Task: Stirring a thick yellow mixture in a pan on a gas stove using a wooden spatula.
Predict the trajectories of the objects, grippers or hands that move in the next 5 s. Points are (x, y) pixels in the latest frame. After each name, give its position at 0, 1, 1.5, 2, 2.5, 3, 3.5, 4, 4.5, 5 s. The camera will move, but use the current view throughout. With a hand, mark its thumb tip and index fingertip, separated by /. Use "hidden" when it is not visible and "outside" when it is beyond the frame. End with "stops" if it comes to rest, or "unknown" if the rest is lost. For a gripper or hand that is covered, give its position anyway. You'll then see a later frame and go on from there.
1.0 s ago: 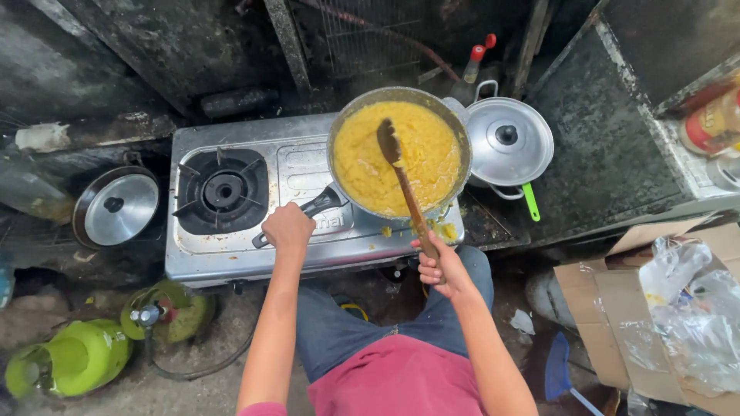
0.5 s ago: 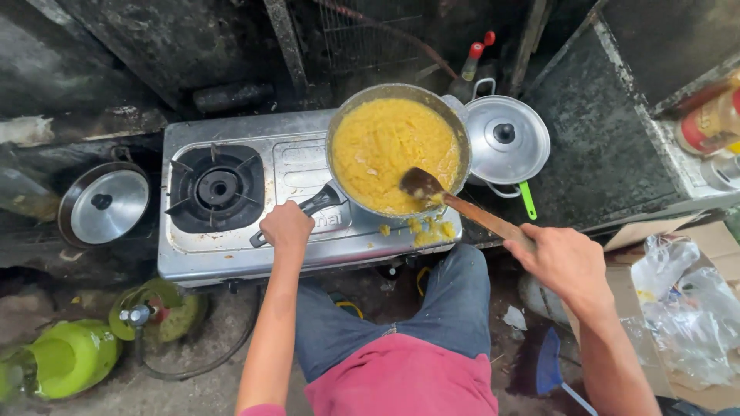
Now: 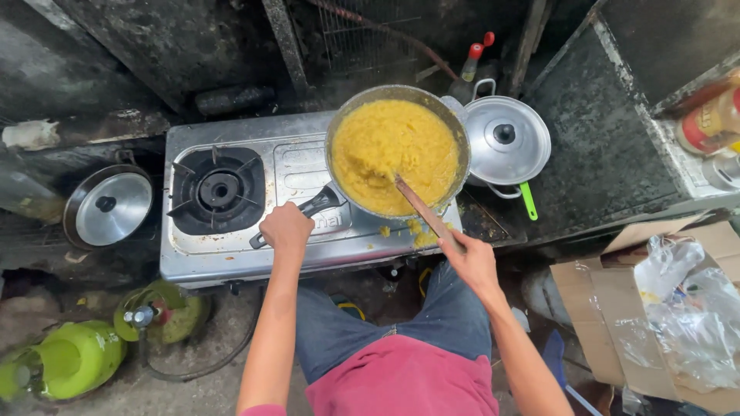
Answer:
wooden spatula: (419, 205) (415, 212) (399, 189) (481, 192) (444, 170) (483, 184) (449, 180) (476, 154) (489, 187) (425, 196)
right hand: (440, 241)/(449, 232) (439, 239)/(447, 236) (418, 231)/(407, 239) (510, 224)/(531, 232) (478, 206)/(481, 190) (515, 219)/(530, 213) (476, 215)/(479, 195) (536, 174)/(550, 173) (556, 181)/(560, 188) (469, 230)/(482, 234)

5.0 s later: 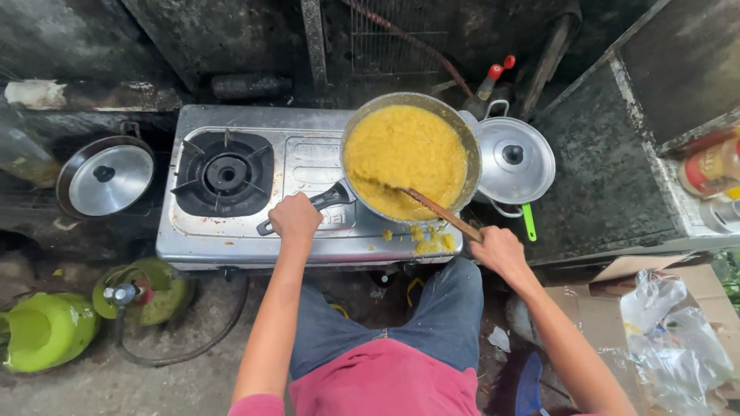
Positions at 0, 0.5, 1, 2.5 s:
wooden spatula: (430, 206) (488, 204) (466, 203) (450, 213)
right hand: (470, 243)/(481, 249) (545, 240)/(563, 245) (500, 227)/(514, 228) (484, 243)/(495, 241)

